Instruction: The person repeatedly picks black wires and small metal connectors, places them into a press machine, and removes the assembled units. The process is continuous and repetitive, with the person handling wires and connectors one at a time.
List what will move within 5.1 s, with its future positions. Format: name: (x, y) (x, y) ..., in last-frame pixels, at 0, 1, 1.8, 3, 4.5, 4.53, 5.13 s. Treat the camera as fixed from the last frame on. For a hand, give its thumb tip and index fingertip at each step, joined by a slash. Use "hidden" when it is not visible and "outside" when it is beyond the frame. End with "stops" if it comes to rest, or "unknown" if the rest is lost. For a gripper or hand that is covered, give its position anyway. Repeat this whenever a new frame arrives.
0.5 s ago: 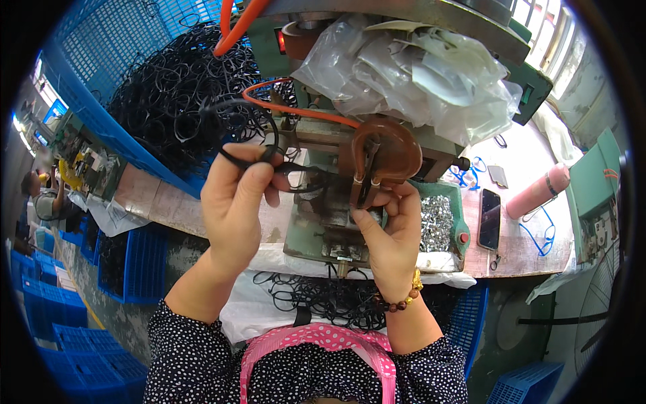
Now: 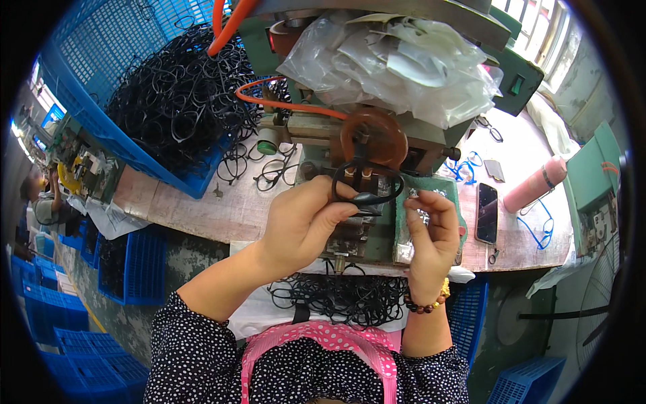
black eyeglass frame: (365, 188) (388, 203) (388, 203) hidden hidden hidden hidden
black eyeglass frame: (277, 170) (277, 170) (277, 170) (278, 178) (370, 203) (369, 211) (369, 211)
black eyeglass frame: hidden hidden hidden hidden (260, 178) (260, 178) (245, 188)
left hand: (347, 209)/(347, 200) (278, 178)/(276, 162) (249, 198)/(246, 180) (281, 197)/(286, 181) (323, 217)/(326, 199) (303, 208)/(307, 192) (245, 190)/(241, 190)
right hand: (410, 215)/(420, 196) (423, 221)/(426, 219) (425, 225)/(420, 219) (353, 210)/(374, 177) (421, 220)/(424, 216) (422, 220)/(424, 217) (424, 216)/(426, 209)

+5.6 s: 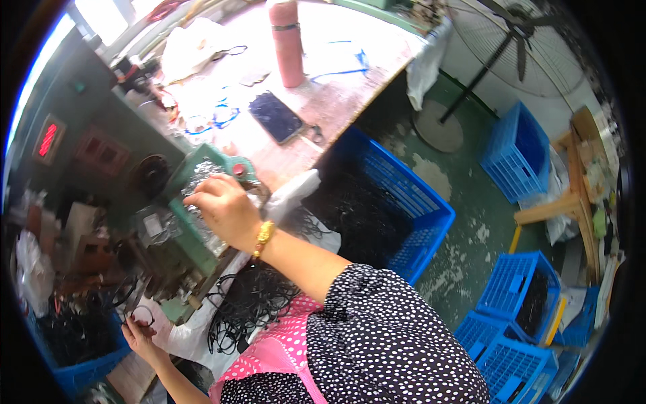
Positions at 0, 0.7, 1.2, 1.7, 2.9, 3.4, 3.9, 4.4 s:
black eyeglass frame: (141, 317) (109, 333) (91, 305) (151, 245) (174, 220) (174, 220) (174, 220) hidden
black eyeglass frame: hidden hidden hidden hidden hidden (154, 301) (146, 304) (104, 332)
left hand: (128, 317)/(133, 317) (102, 349)/(99, 336) (87, 326)/(83, 312) (136, 292)/(128, 283) (144, 275)/(129, 270) (160, 310)/(157, 306) (151, 318)/(147, 314) (104, 337)/(103, 330)
right hand: (204, 206)/(194, 202) (167, 244)/(156, 244) (142, 277)/(126, 240) (180, 212)/(167, 188) (215, 197)/(209, 195) (215, 198)/(206, 197) (221, 199)/(208, 200) (186, 221)/(177, 220)

